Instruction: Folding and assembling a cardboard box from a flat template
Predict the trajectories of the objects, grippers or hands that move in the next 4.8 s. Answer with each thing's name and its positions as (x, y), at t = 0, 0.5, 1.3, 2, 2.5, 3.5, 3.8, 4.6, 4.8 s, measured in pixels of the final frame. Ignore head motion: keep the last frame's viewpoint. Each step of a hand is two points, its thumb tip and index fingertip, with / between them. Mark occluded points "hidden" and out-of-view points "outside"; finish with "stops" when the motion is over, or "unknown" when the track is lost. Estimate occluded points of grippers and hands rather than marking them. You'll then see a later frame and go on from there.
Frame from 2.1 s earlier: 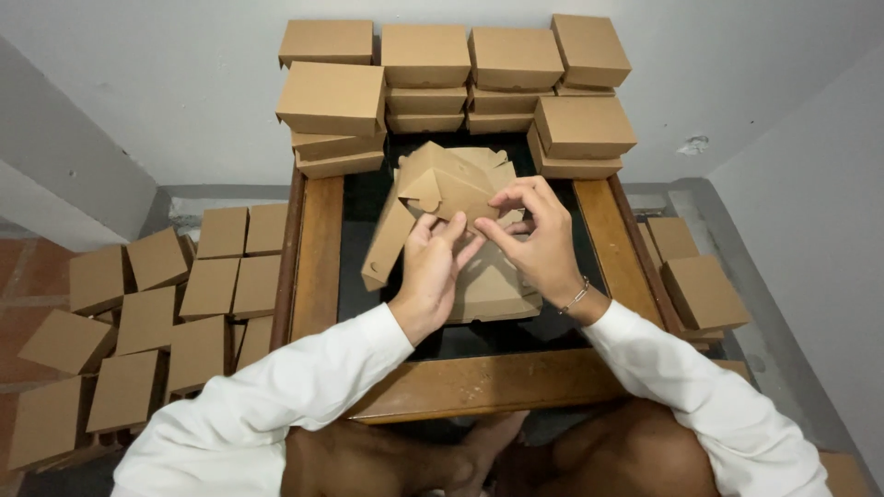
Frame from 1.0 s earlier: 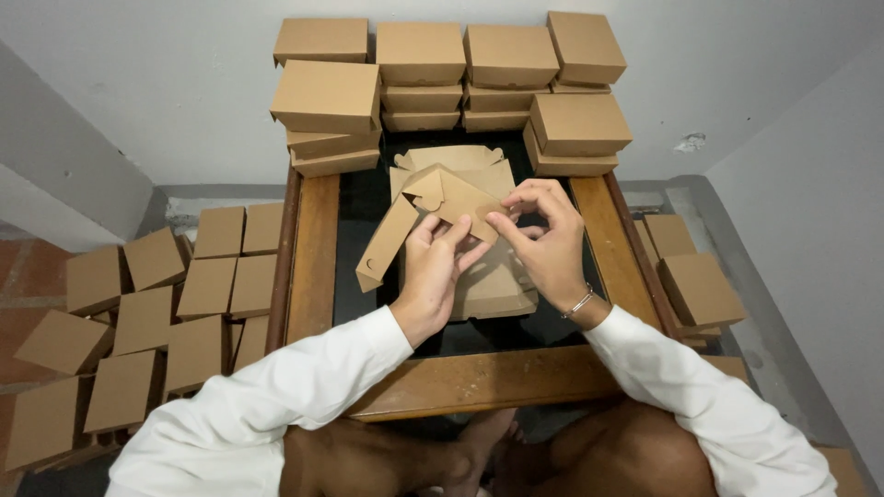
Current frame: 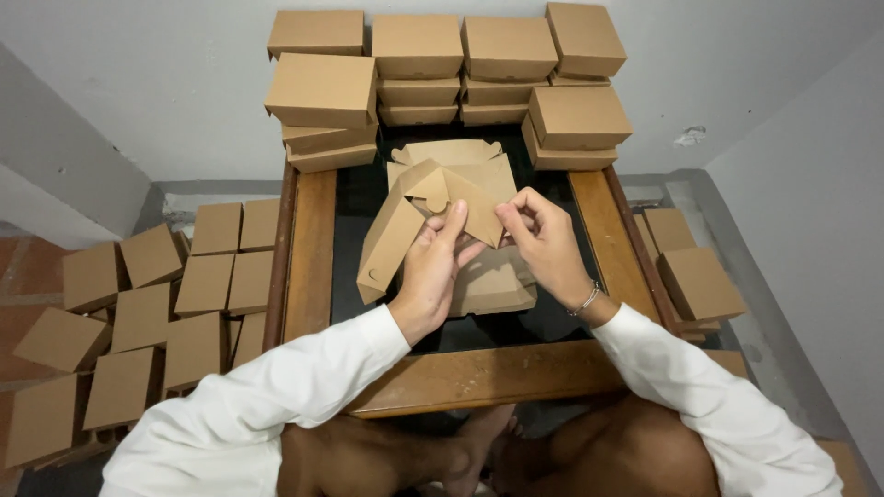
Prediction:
brown cardboard clamshell box with flaps: (427, 214) (432, 210) (453, 262) (462, 282) (451, 271) (422, 212) (426, 212) (452, 223) (451, 224)
left hand: (462, 198)/(469, 213) (472, 203)/(469, 208) (462, 272)/(479, 245) (475, 212)/(487, 208) (508, 207)/(509, 188) (482, 227)/(494, 203) (484, 230)/(493, 198) (477, 221)/(478, 207) (474, 223)/(476, 209)
right hand: (503, 206)/(504, 223) (501, 209)/(508, 226) (543, 180)/(514, 169) (488, 221)/(483, 187) (489, 239)/(505, 183) (496, 202)/(486, 223) (490, 206)/(491, 221) (483, 212)/(498, 211) (484, 211)/(499, 211)

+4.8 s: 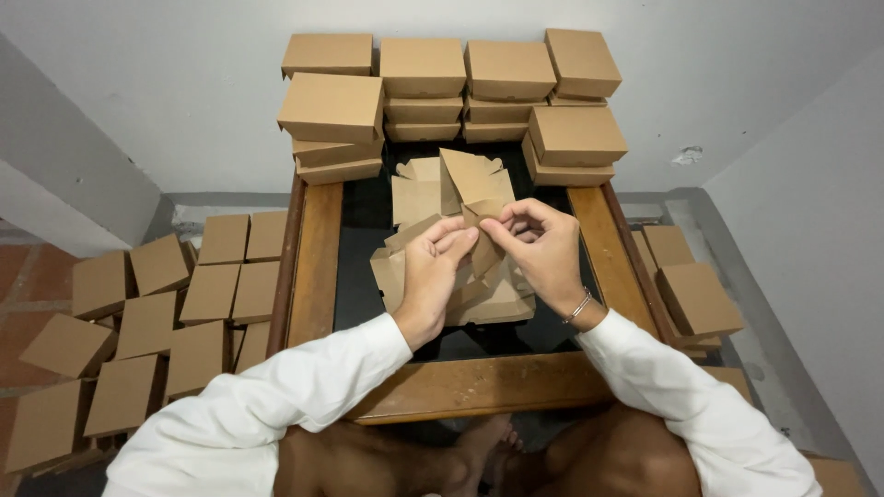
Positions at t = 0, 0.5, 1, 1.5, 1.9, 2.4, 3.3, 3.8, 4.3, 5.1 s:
brown cardboard clamshell box with flaps: (453, 235) (452, 236) (451, 239) (450, 243) (448, 249) (446, 240) (475, 263) (458, 217) (445, 203) (458, 191)
left hand: (474, 233)/(477, 220) (473, 235)/(477, 222) (474, 235)/(469, 215) (482, 232)/(477, 207) (486, 233)/(488, 212) (478, 230)/(477, 200) (424, 185)/(412, 149) (516, 244)/(500, 203) (476, 202)/(478, 194) (491, 227)/(489, 220)
right hand: (484, 221)/(498, 222) (485, 223)/(499, 220) (485, 221)/(498, 221) (505, 203)/(499, 194) (487, 219)/(488, 207) (474, 248)/(493, 181) (532, 205)/(540, 174) (533, 214)/(526, 155) (485, 237)/(499, 209) (499, 222)/(517, 213)

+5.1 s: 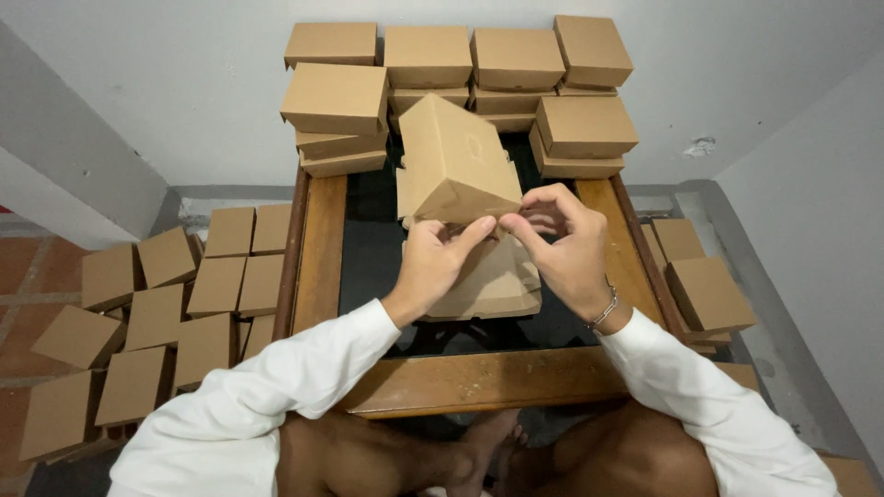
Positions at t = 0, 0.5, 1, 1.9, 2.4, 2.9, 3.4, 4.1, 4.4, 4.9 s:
brown cardboard clamshell box with flaps: (461, 182) (458, 191) (459, 191) (461, 193) (460, 203) (462, 207) (464, 206) (468, 234) (476, 203) (469, 252)
left hand: (494, 219)/(493, 212) (498, 209)/(498, 219) (486, 218)/(491, 205) (485, 218)/(490, 206) (472, 198)/(484, 196) (474, 199)/(490, 210) (459, 216)/(475, 234) (507, 237)/(489, 207) (515, 265)/(503, 246) (460, 277)/(484, 258)
right hand: (503, 214)/(521, 204) (497, 221)/(500, 194) (493, 218)/(506, 207) (498, 213)/(516, 213) (508, 206)/(514, 204) (511, 207)/(513, 231) (497, 226)/(514, 239) (512, 209)/(519, 251) (551, 189)/(530, 224) (489, 236)/(490, 197)

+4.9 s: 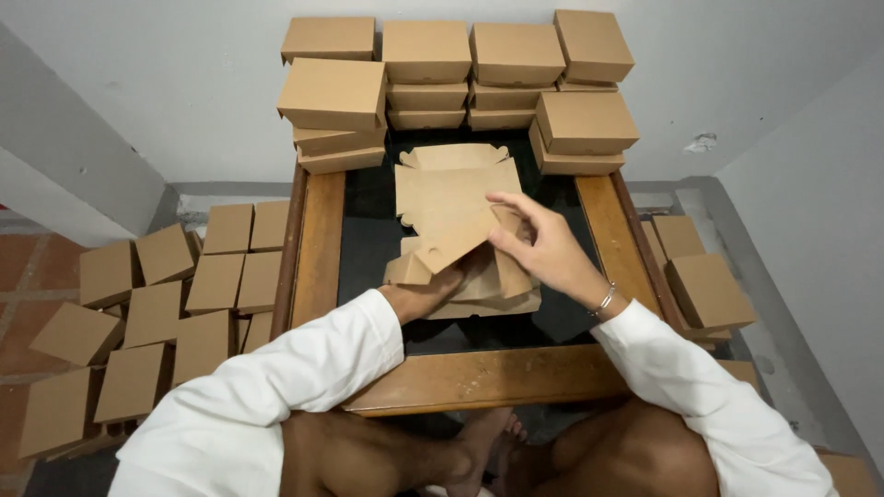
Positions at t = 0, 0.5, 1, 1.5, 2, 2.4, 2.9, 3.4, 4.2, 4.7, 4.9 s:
brown cardboard clamshell box with flaps: (467, 248) (452, 236) (438, 236) (435, 232) (414, 222) (423, 231) (448, 227) stops
left hand: (458, 273)/(482, 254) (476, 220)/(491, 224) (489, 218)/(479, 205) (467, 220)/(451, 202) (448, 266)/(451, 260) (446, 262)/(446, 251) (489, 237)/(472, 219) (489, 237)/(469, 218) (492, 240)/(472, 218) (484, 238)/(467, 212) (485, 234)/(477, 216)
right hand: (487, 231)/(488, 192) (473, 243)/(484, 190) (459, 265)/(463, 192) (482, 240)/(483, 188) (492, 221)/(494, 235) (496, 223)/(503, 229) (492, 227)/(505, 229) (498, 224)/(508, 227) (508, 206)/(503, 198) (501, 213)/(500, 207) (498, 217)/(497, 212)

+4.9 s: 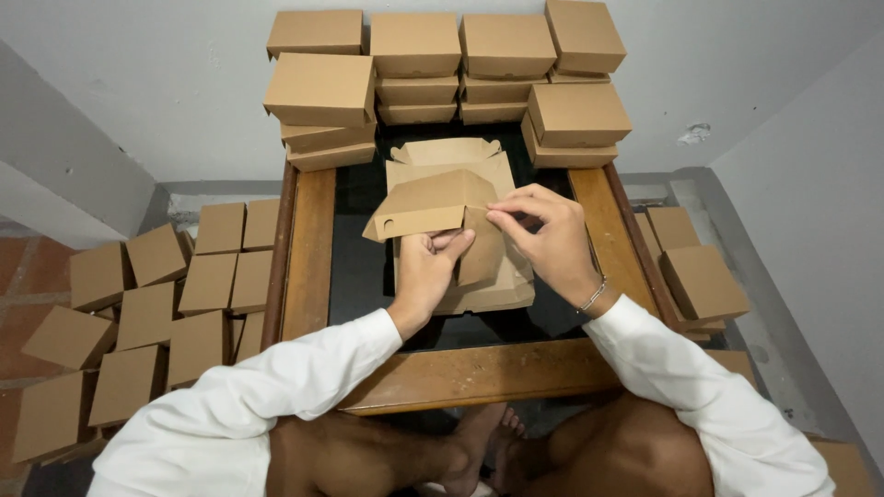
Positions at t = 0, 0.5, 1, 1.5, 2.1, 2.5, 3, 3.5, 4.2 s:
brown cardboard clamshell box with flaps: (442, 221) (433, 222) (418, 198) (427, 217) (437, 225) (438, 237) (438, 231) (432, 230) (409, 233)
left hand: (475, 230)/(468, 212) (465, 229)/(450, 200) (476, 235)/(458, 195) (451, 271)/(443, 271) (440, 286)/(445, 272) (459, 285)/(474, 274) (470, 214)/(459, 193) (460, 205)/(457, 197) (470, 203)/(467, 197)
right hand: (488, 212)/(487, 207) (485, 216)/(486, 209) (494, 219)/(482, 213) (455, 262)/(468, 222) (512, 213)/(507, 202) (507, 210)/(502, 200) (503, 205)/(502, 194) (484, 214)/(481, 200) (476, 214)/(477, 197)

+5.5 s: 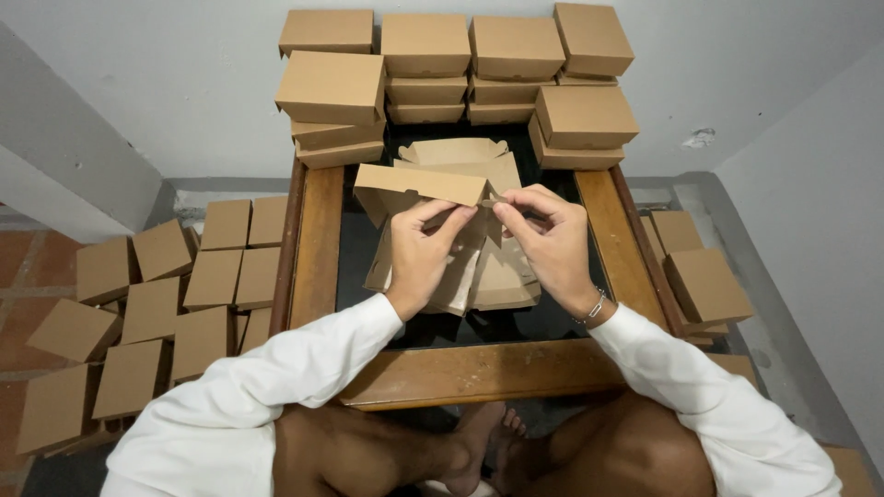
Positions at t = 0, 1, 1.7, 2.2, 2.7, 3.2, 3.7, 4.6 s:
brown cardboard clamshell box with flaps: (428, 232) (440, 232) (444, 233) (413, 193) (419, 187) (443, 219) stops
left hand: (476, 205)/(476, 198) (515, 260)/(493, 197) (520, 284)/(493, 205) (496, 172)/(482, 160) (493, 218)/(489, 208) (480, 256)/(484, 238) (482, 261)/(483, 243) (485, 264)/(482, 243)
right hand: (498, 207)/(494, 200) (508, 196)/(510, 191) (498, 205)/(498, 200) (489, 219)/(477, 193) (507, 234)/(503, 239) (504, 247)/(497, 242) (494, 241)/(485, 230) (484, 235)/(497, 233)

